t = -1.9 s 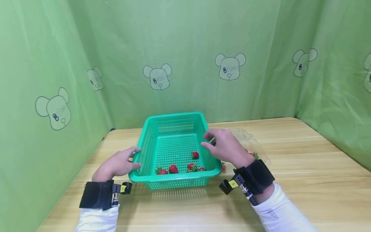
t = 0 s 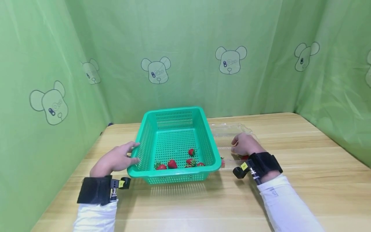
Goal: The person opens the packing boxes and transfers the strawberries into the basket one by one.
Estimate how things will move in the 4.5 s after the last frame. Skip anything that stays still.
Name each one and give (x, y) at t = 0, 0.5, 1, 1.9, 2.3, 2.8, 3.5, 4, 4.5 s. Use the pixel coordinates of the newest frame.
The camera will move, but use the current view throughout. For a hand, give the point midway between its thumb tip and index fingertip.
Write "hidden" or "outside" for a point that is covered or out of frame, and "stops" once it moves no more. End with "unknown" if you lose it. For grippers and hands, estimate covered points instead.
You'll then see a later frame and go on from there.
leafy red strawberry: (235, 146) (234, 146) (233, 143) (232, 139) (231, 138) (230, 136) (227, 135) (225, 135) (222, 135)
right hand: (240, 147) (240, 150) (238, 146) (236, 141) (235, 140) (234, 138) (231, 135) (229, 135) (226, 135)

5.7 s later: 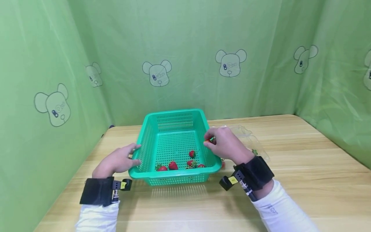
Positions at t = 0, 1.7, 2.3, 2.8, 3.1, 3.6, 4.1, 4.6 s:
leafy red strawberry: (209, 140) (196, 158) stops
red strawberry with pale patch: hidden (247, 159) (242, 155) (238, 151) (236, 149) (234, 144) (233, 140) (231, 138)
right hand: (213, 142) (254, 156) (252, 160) unknown

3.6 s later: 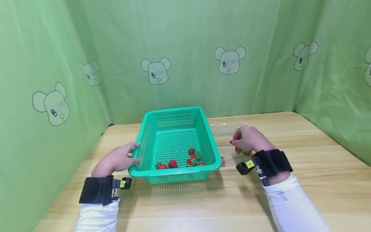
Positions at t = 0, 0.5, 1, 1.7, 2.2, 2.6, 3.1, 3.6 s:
red strawberry with pale patch: (234, 142) (232, 138) (230, 136) (225, 135) (219, 134) (213, 136) (206, 138) (191, 153)
right hand: (241, 143) (240, 139) (237, 137) (232, 136) (225, 136) (219, 138) (212, 141) (215, 138)

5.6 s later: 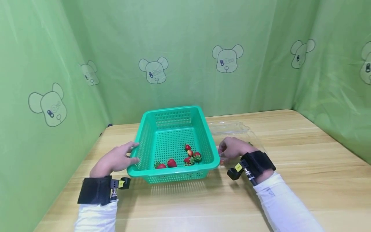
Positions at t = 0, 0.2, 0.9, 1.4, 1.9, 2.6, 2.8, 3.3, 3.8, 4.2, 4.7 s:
red strawberry with thin stem: (223, 160) (222, 160) (223, 158) (222, 154) (222, 151) (221, 146) (221, 145) (220, 142) (219, 140) (217, 138) (212, 138)
right hand: (229, 156) (228, 155) (228, 154) (229, 151) (230, 148) (229, 142) (229, 140) (228, 137) (226, 135) (224, 134) (218, 136)

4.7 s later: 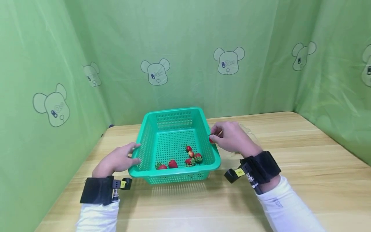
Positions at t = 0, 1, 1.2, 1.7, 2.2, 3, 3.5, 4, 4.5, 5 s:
red strawberry with thin stem: (213, 139) (198, 163) stops
dark red long-stemmed strawberry: hidden hidden hidden (236, 150) (236, 150) (236, 149) (235, 149) (233, 145) (230, 138) (226, 135)
right hand: (219, 137) (214, 137) (219, 134) (232, 133) (238, 140) (243, 147) (243, 150) (239, 148) (235, 140) (231, 136)

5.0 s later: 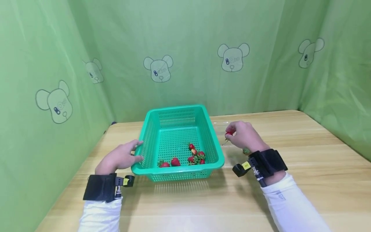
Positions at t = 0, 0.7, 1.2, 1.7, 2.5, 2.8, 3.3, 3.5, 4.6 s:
dark red long-stemmed strawberry: (230, 133) (227, 133) (225, 131) (225, 130) (222, 128) (219, 129) (215, 132) (214, 132) (197, 159)
right hand: (234, 135) (232, 133) (231, 131) (231, 130) (228, 128) (224, 130) (220, 132) (219, 133) (245, 133)

